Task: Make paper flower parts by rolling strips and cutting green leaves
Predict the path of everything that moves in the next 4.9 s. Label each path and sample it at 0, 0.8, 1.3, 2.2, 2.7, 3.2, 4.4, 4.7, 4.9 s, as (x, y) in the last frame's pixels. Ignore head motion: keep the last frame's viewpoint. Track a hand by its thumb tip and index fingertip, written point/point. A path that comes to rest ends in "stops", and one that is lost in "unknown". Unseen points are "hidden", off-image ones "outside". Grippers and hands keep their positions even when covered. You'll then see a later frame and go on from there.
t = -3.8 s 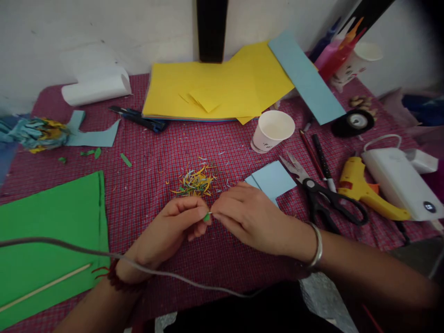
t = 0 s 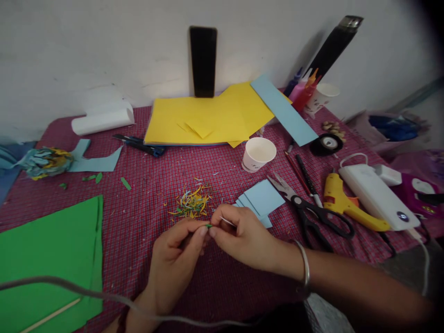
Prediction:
small rolled green paper strip: (208, 227) (211, 240) (211, 242) (210, 226) (211, 224) (210, 224) (50, 203) stops
white plastic floss pick: (228, 221) (227, 233) (226, 233) (228, 218) (228, 216) (223, 218) (230, 212) stops
left hand: (206, 229)/(212, 234) (214, 244)/(207, 242) (212, 244)/(207, 250) (212, 234)/(213, 226) (191, 222)/(189, 220) (211, 231)/(209, 228) (110, 184)/(113, 182) (123, 186)/(123, 178) (122, 187)/(121, 185)
right hand: (213, 230)/(216, 235) (214, 244)/(219, 250) (214, 244)/(220, 252) (210, 233)/(220, 235) (209, 231)/(217, 231) (208, 232)/(216, 232) (214, 221)/(215, 227) (214, 222)/(215, 226) (214, 225)/(215, 229)

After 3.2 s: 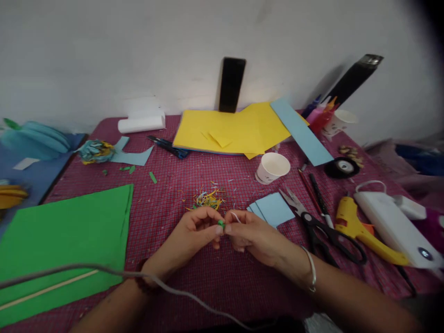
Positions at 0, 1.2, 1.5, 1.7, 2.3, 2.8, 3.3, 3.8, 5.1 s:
small rolled green paper strip: (221, 224) (97, 182) stops
narrow green paper strip: (153, 177) (153, 177) (154, 176) (153, 178) (219, 246) (215, 235) (219, 227) (216, 220) (213, 224)
white plastic floss pick: (237, 217) (242, 214) (243, 214) (242, 216) (238, 230) (236, 228) (235, 222) (237, 221) (226, 224)
left hand: (225, 226)/(223, 224) (142, 174)/(143, 174) (150, 178)/(151, 171) (150, 179)/(149, 177) (213, 246)/(212, 248) (211, 232)/(209, 234) (220, 221)/(223, 224) (221, 223)/(215, 225) (216, 220)/(216, 222)
right hand: (223, 227)/(228, 229) (227, 220)/(227, 225) (227, 220)/(227, 225) (227, 223)/(226, 227) (221, 243)/(220, 240) (219, 237)/(228, 244) (219, 230)/(230, 237) (218, 226)/(227, 234) (226, 224)/(226, 229)

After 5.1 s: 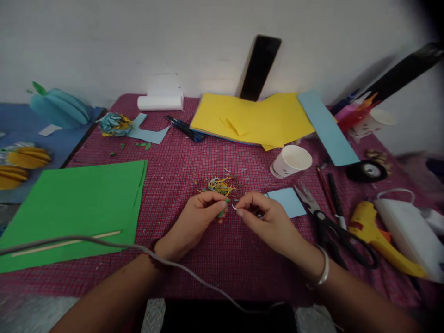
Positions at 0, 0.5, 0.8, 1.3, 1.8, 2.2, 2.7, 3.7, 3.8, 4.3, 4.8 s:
narrow green paper strip: (224, 208) (224, 210) (226, 212) (223, 216) (222, 216) (222, 222) (220, 221) (230, 211) (231, 210) (233, 215) (233, 217)
left hand: (227, 204)/(227, 206) (230, 206)/(231, 206) (230, 208)/(231, 210) (232, 208)/(230, 210) (230, 207)/(228, 211) (230, 210)/(230, 215) (230, 210)/(228, 211) (229, 214)/(235, 219) (230, 213)/(235, 214) (235, 210)/(233, 209) (235, 211)/(232, 212)
right hand: (238, 210)/(238, 213) (238, 209)/(237, 213) (236, 209)/(231, 207) (238, 209)/(225, 208) (235, 210)/(225, 206) (235, 210)/(232, 213) (237, 210)/(234, 214) (238, 210)/(233, 210) (237, 209)/(234, 206) (237, 206)/(236, 204) (235, 207)/(232, 207)

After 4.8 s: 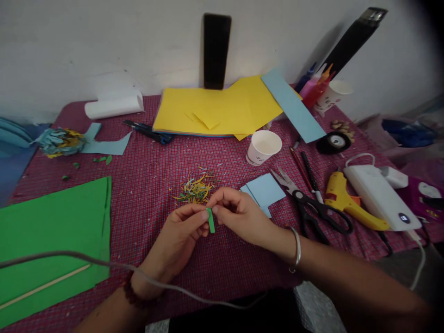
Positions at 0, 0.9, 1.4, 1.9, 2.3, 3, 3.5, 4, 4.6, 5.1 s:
narrow green paper strip: (211, 220) (210, 226) (207, 226) (211, 227) (211, 228) (208, 235) (208, 234) (211, 231) (208, 230) (208, 235)
left hand: (212, 214)/(210, 215) (210, 215)/(208, 218) (209, 215)/(208, 223) (213, 222)/(215, 224) (213, 220)/(212, 225) (211, 222)/(210, 226) (211, 224)/(208, 230) (214, 228)/(210, 228) (214, 227)/(210, 225) (209, 219)/(209, 224)
right hand: (212, 209)/(209, 210) (214, 215)/(205, 219) (212, 217)/(208, 217) (217, 218)/(219, 220) (218, 220)/(218, 221) (216, 221)/(212, 227) (218, 223)/(214, 225) (218, 223)/(218, 226) (217, 219)/(216, 223) (221, 219)/(213, 226)

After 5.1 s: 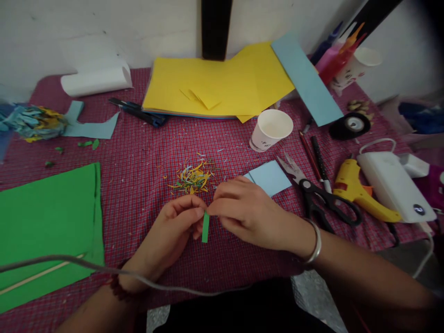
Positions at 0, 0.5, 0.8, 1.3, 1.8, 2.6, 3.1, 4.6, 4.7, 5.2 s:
narrow green paper strip: (205, 228) (210, 229) (206, 223) (212, 227) (219, 231) (210, 236) (203, 229) (210, 236) stops
white plastic floss pick: hidden (217, 212) (223, 191) (234, 198) (237, 200) (237, 228) (229, 230) hidden hidden hidden
left hand: (207, 210)/(206, 216) (209, 215)/(205, 226) (201, 210)/(203, 222) (208, 214)/(208, 225) (209, 213)/(211, 223) (210, 221)/(208, 228) (202, 217)/(202, 232) (210, 222)/(208, 226) (211, 222)/(209, 225) (208, 223)/(206, 238)
right hand: (220, 211)/(211, 217) (223, 208)/(212, 206) (214, 206)/(216, 198) (218, 215)/(216, 217) (221, 217)/(220, 220) (216, 221)/(217, 227) (219, 206)/(212, 209) (214, 218)/(216, 228) (212, 220)/(216, 229) (218, 222)/(217, 225)

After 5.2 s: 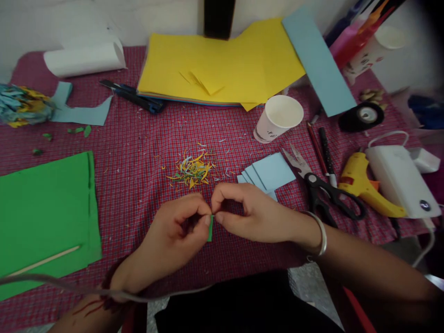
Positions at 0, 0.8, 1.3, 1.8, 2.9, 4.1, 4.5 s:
narrow green paper strip: (210, 228) (215, 214) (217, 219) (218, 224) stops
left hand: (209, 217)/(207, 231) (210, 213)/(215, 224) (211, 222)/(218, 216) (216, 212)/(216, 224) (211, 213)/(213, 222) (216, 217)/(212, 222) (215, 216)/(211, 217)
right hand: (220, 215)/(219, 218) (219, 210)/(221, 212) (226, 216)/(225, 216) (224, 213)/(229, 218) (224, 212)/(222, 216) (224, 210)/(221, 220) (217, 213)/(219, 220)

